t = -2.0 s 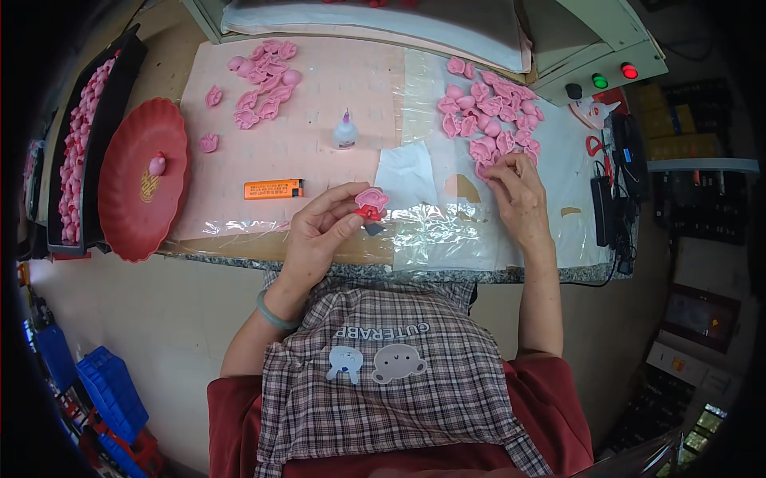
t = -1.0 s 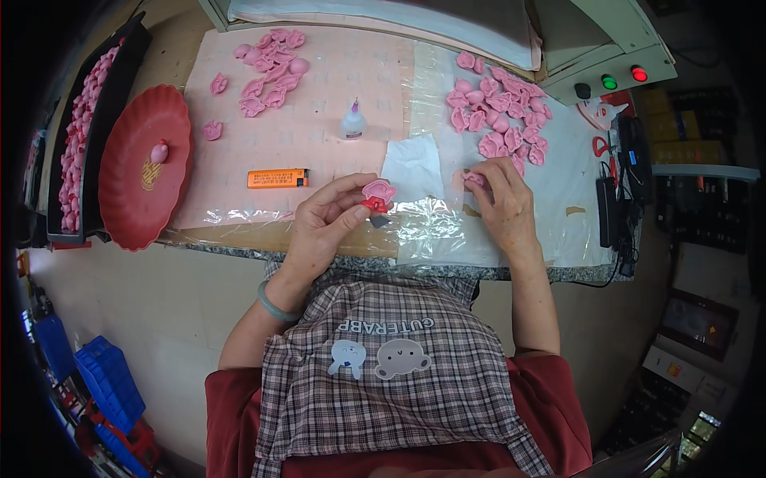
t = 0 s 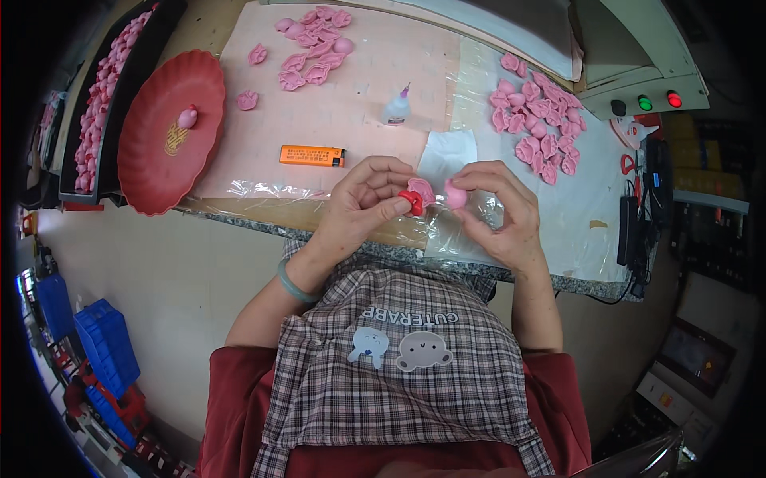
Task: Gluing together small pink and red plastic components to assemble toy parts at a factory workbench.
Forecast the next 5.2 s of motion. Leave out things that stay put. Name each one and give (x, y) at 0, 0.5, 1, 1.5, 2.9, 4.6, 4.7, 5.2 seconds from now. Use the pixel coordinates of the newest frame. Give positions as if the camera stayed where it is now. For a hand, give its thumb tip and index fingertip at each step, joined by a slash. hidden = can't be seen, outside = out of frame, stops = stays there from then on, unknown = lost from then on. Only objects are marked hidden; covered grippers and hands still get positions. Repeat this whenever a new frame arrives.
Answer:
rounded pink toy half-shell: (455, 195) (432, 198) (429, 203) (420, 190) (411, 182) (418, 189) stops
left hand: (404, 197)/(409, 166) (413, 208)/(419, 182) (416, 214)/(421, 188) (404, 196)/(411, 168) (404, 198)/(404, 175) (407, 198)/(412, 188) unknown
right hand: (465, 207)/(465, 179) (438, 211)/(435, 187) (438, 213)/(433, 193) (425, 208)/(418, 179) (419, 201)/(419, 171) unknown

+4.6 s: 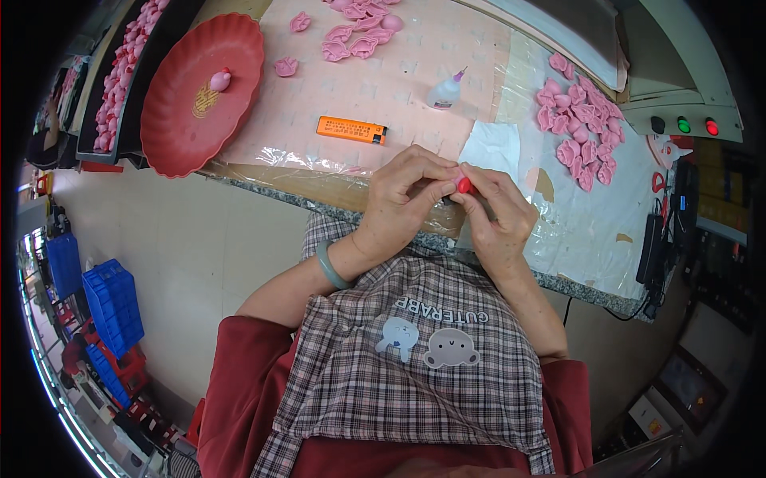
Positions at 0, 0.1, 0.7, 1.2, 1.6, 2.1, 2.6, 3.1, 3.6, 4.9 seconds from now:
pink toy shell with red feet: (463, 184) (464, 184) (464, 183) (464, 183) (463, 182) (454, 178) (450, 180) (440, 169) stops

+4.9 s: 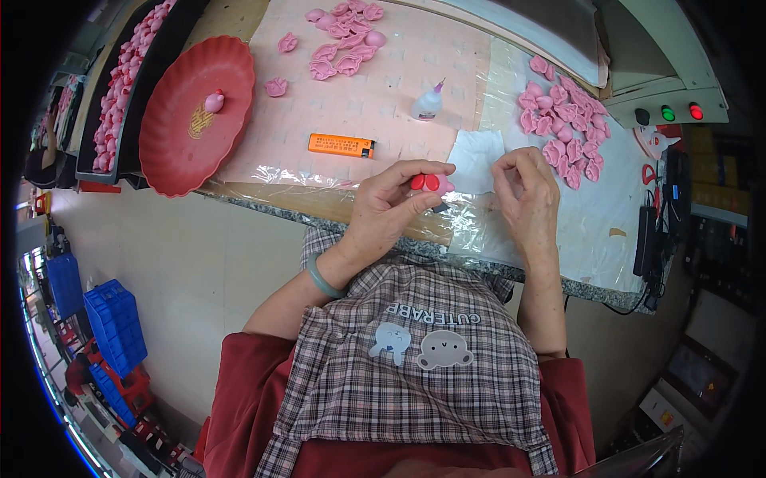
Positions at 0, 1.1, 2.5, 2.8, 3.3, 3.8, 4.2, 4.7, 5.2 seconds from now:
white wiping cloth: (475, 160) (439, 170) (486, 136) stops
left hand: (438, 198)/(443, 167) (441, 206)/(440, 180) (438, 202)/(444, 173) (438, 207)/(448, 184) (442, 207)/(447, 177) (419, 185)/(428, 161) (419, 191)/(421, 177) (422, 189)/(429, 166) (425, 188)/(435, 165)
right hand: (497, 174)/(506, 168) (452, 184)/(452, 180) (464, 194)/(462, 180) (461, 200)/(465, 194) (460, 198)/(462, 185) (439, 203)/(451, 159) (434, 200)/(439, 171) (440, 200)/(446, 172) (447, 189)/(451, 177)

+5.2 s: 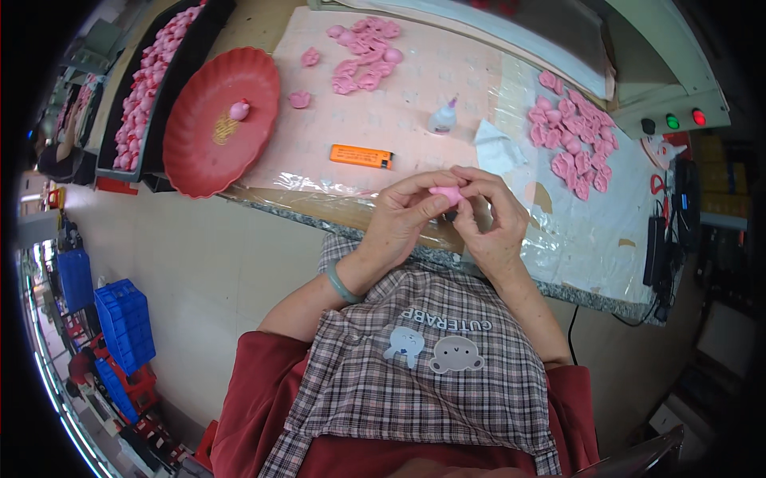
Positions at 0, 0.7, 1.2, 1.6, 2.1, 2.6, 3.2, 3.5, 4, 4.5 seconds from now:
pink toy shell with red feet: (446, 196) (267, 122) (257, 133) (250, 141) stops
rounded pink toy half-shell: (446, 194) (268, 121) (258, 131) (250, 139) stops
hollow pink toy half-shell: (299, 99) (299, 99) (339, 122) (375, 144) (420, 175) (420, 207) (455, 212) (445, 215) stops
red plastic toy feet: hidden hidden hidden hidden hidden hidden (555, 114) (500, 181) (465, 205) (459, 208)
left hand: (443, 201)/(452, 179) (265, 124)/(265, 110) (299, 99)/(310, 88) (322, 104)/(333, 92) (425, 192)/(440, 158) (418, 227)/(431, 197) (447, 219)/(455, 187) (446, 210)/(456, 194) (448, 220)/(454, 198) (446, 218)/(448, 202)
right hand: (463, 201)/(467, 190) (491, 200)/(485, 191) (566, 162)/(564, 154) (556, 140)/(554, 128) (530, 33)/(525, 21) (503, 21)/(498, 9) (544, 120)/(538, 105) (497, 190)/(495, 172) (466, 215)/(467, 198) (461, 218)/(460, 202)

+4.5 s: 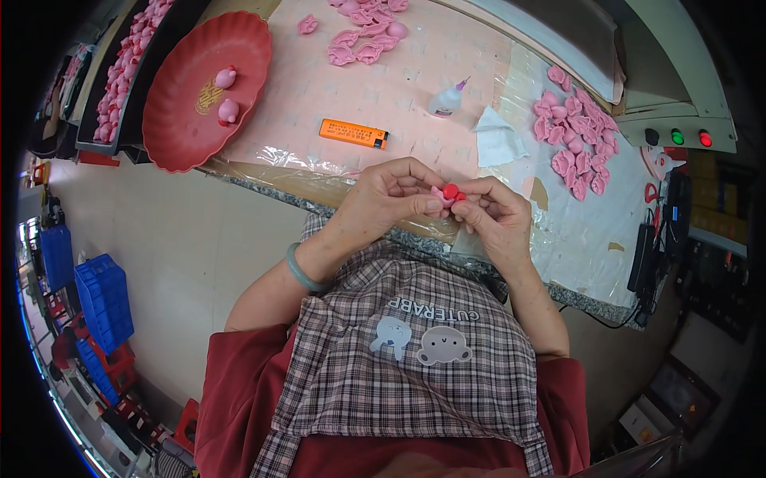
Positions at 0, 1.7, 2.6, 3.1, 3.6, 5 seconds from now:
hollow pink toy half-shell: (440, 198) (443, 192) (444, 173) (446, 183) (434, 162) (449, 167)
red plastic toy feet: (452, 194) (456, 190) (443, 188) (446, 197) (435, 178) (448, 183)
small glue bottle: (446, 102) (446, 102) (446, 102) (446, 102) (446, 102) (537, 172)
left hand: (437, 204)/(440, 186) (438, 192)/(436, 187) (431, 192)/(432, 155) (436, 204)/(443, 158) (425, 184)/(428, 142) (436, 184)/(451, 148)
right hand: (454, 204)/(453, 187) (444, 206)/(454, 187) (451, 199)/(457, 168) (450, 201)/(458, 168) (453, 195)/(464, 140) (531, 176)/(541, 141)

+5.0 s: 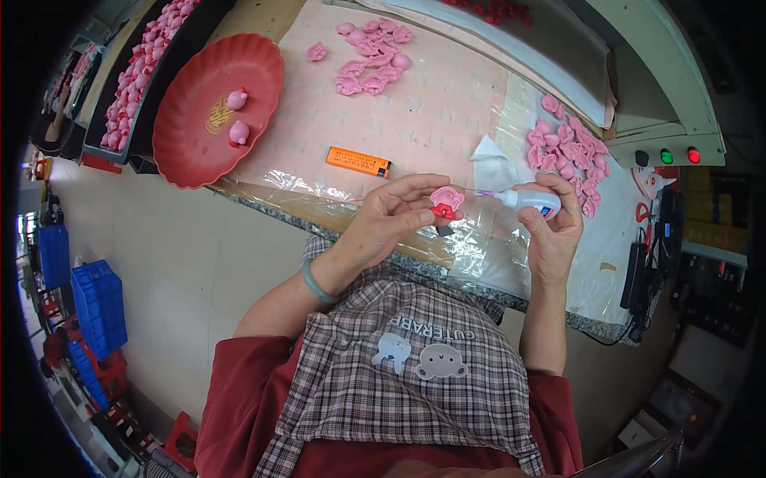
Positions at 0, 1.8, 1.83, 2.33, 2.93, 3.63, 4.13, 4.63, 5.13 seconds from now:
small glue bottle: (528, 201) (500, 224) (500, 224) (500, 224) (501, 221) (505, 220) stops
right hand: (523, 205)/(533, 171) (495, 227)/(522, 183) (495, 227)/(522, 183) (497, 224)/(521, 184) (497, 222)/(520, 181) (509, 220)/(525, 181) (504, 221)/(527, 184) (509, 224)/(535, 189) (506, 232)/(531, 198)

